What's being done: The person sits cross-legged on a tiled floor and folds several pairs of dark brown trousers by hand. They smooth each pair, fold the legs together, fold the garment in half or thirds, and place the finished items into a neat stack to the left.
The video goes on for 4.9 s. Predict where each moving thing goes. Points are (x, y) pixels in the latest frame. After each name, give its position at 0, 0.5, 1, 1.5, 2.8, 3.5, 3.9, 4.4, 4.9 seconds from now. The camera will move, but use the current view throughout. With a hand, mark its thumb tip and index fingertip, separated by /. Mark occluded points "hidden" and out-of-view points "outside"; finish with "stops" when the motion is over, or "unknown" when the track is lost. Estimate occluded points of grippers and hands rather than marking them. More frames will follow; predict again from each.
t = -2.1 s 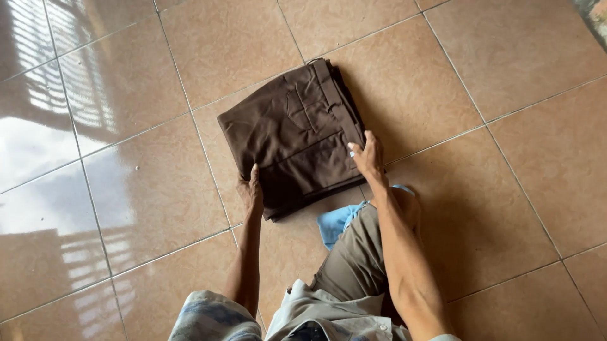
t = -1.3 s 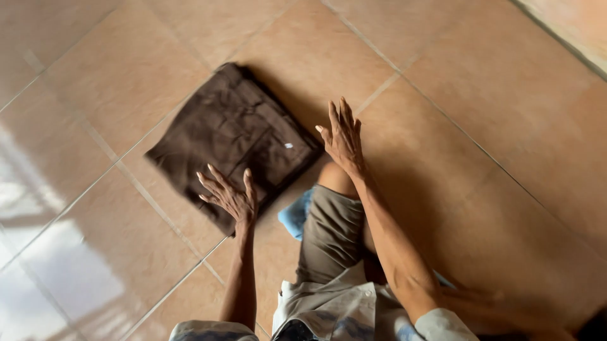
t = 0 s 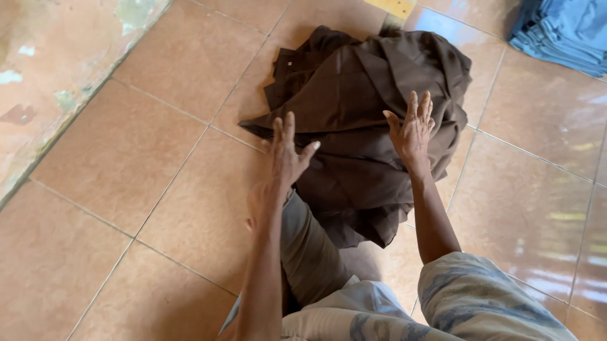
dark brown trousers: (370, 133) (361, 117) (343, 148) (295, 165) (164, 272) (172, 269) (159, 281) (155, 294) (160, 289)
left hand: (318, 141)/(289, 110) (340, 151)/(318, 128) (315, 147)/(302, 135) (234, 124)/(224, 114) (190, 281)/(170, 277) (225, 292)/(198, 291) (195, 312)/(166, 307) (211, 294)/(189, 297) (177, 310)/(153, 315)
right hand: (383, 111)/(414, 92) (371, 129)/(381, 124) (310, 168)/(318, 163) (297, 166)/(317, 121) (183, 226)/(199, 204) (192, 235)/(205, 203) (190, 254)/(188, 226) (203, 271)/(200, 249) (199, 271)/(188, 255)

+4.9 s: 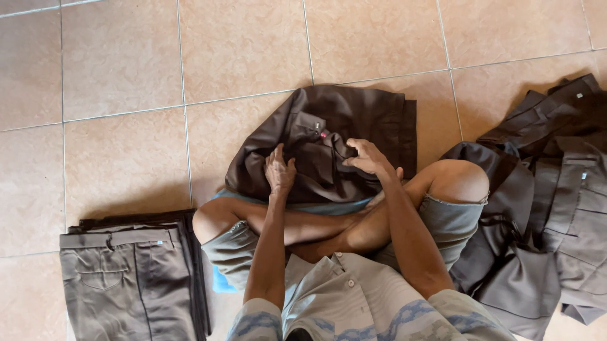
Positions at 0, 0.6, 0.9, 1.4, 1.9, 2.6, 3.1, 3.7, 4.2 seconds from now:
dark brown trousers: (321, 142) (322, 144) (323, 144) (319, 143) (309, 129) (327, 130) (331, 129) (332, 132) (304, 130)
left hand: (293, 160)/(282, 144) (298, 168)/(304, 166) (314, 177)/(289, 152) (303, 147)/(303, 145) (223, 122)/(229, 122) (315, 129)/(317, 124) (309, 125)/(309, 119) (323, 141)/(319, 126) (205, 151)/(202, 157)
right hand: (344, 163)/(347, 144) (323, 154)/(333, 140) (324, 161)/(329, 146) (321, 149)/(311, 137) (336, 144)/(338, 130) (336, 130)/(342, 144) (341, 147)/(340, 139) (313, 133)/(315, 126) (328, 173)/(321, 161)

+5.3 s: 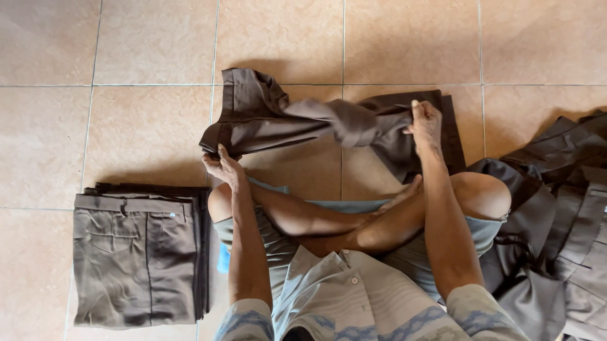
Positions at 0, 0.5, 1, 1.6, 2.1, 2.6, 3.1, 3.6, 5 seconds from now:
dark brown trousers: (332, 123) (329, 124) (317, 121) (338, 112) (339, 110) (337, 109) (339, 114) (333, 115) (332, 113)
left hand: (214, 147)/(206, 149) (215, 147)/(208, 151) (212, 150)/(205, 155) (211, 151)/(203, 155) (204, 155)/(195, 162) (207, 151)/(199, 159) (209, 152)/(199, 159) (211, 151)/(202, 158) (214, 149)/(205, 153)
right hand: (415, 103)/(412, 113) (365, 165)/(368, 148) (344, 154)/(371, 143) (451, 107)/(461, 120) (376, 120)/(393, 99) (424, 100)/(421, 94) (364, 147)/(361, 150) (363, 142)/(357, 134) (315, 148)/(314, 141)

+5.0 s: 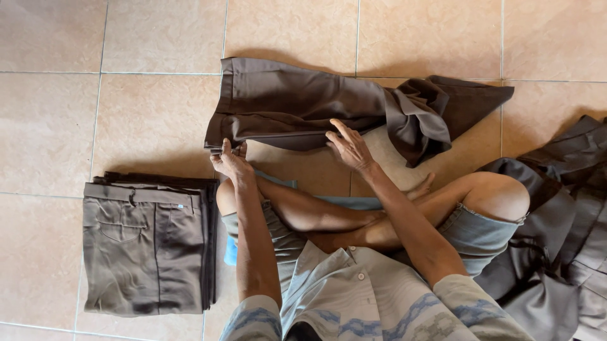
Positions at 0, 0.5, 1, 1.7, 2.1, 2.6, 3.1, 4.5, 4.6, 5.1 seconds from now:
dark brown trousers: (346, 106) (346, 107) (347, 106) (366, 115) (356, 101) (333, 101) (346, 75) (320, 121) (316, 123) (306, 124)
left hand: (225, 140)/(216, 144) (224, 141)/(216, 144) (230, 137)/(208, 143) (298, 95)/(313, 77) (265, 91)/(276, 71) (248, 86)/(255, 66) (234, 68)/(237, 56) (295, 144)/(262, 127) (289, 142)/(256, 127) (275, 142)/(239, 130)
right hand: (328, 141)/(327, 134) (348, 144)/(346, 142) (357, 136)/(359, 136) (331, 127)/(338, 133) (371, 124)/(372, 129) (391, 119)/(405, 95) (482, 69)/(496, 29) (377, 151)/(399, 125) (382, 147)/(397, 128) (423, 138)/(437, 132)

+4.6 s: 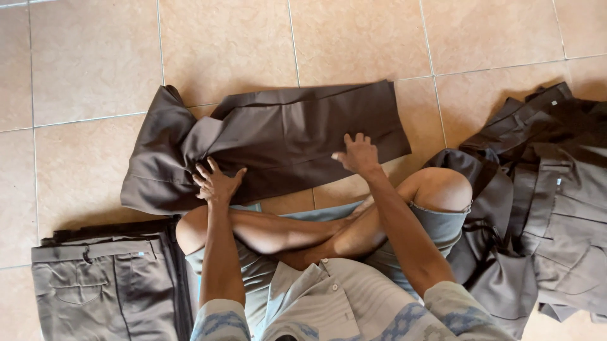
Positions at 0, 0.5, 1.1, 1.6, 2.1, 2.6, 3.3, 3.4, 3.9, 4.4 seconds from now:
dark brown trousers: (268, 145) (260, 148) (254, 148) (248, 150) (249, 146) (249, 151) (247, 151) (248, 151) (240, 153) (239, 153)
left hand: (246, 169)/(210, 160) (232, 171)/(194, 165) (313, 195)/(298, 165) (337, 189)/(298, 152) (219, 147)/(206, 148) (256, 168)/(224, 169) (244, 166)/(215, 171) (224, 159)/(214, 171) (301, 156)/(302, 146) (303, 198)/(291, 166)
right hand: (337, 156)/(348, 136) (374, 140)/(386, 133) (378, 138)/(386, 137) (331, 119)/(337, 115) (301, 160)/(306, 136) (322, 163)/(328, 139) (325, 160)/(338, 135) (325, 160)/(338, 134) (353, 128)/(348, 128) (346, 121)/(354, 120)

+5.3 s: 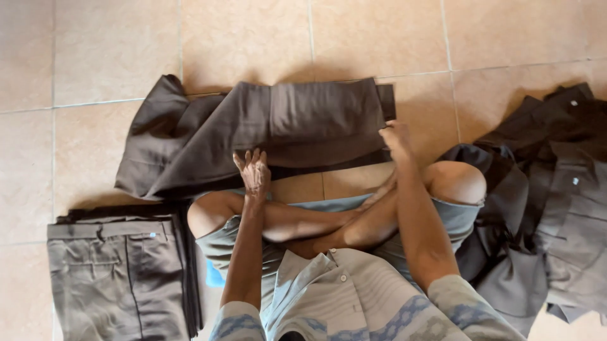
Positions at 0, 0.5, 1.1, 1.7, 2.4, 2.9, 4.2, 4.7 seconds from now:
dark brown trousers: (258, 133) (260, 137) (260, 138) (263, 138) (263, 135) (263, 136) (265, 137) (282, 137)
left hand: (259, 162)/(264, 152) (271, 170)/(277, 163) (276, 174)/(279, 172) (281, 177)/(284, 170) (284, 177)/(286, 169) (282, 175)/(286, 175) (313, 173)/(312, 160) (328, 161)/(326, 156)
right hand: (378, 131)/(382, 122) (392, 137)/(394, 134) (390, 128)/(397, 130) (393, 131)/(407, 131) (390, 129)/(393, 132) (392, 130)/(392, 131) (397, 115)/(397, 119) (387, 125)/(406, 118)

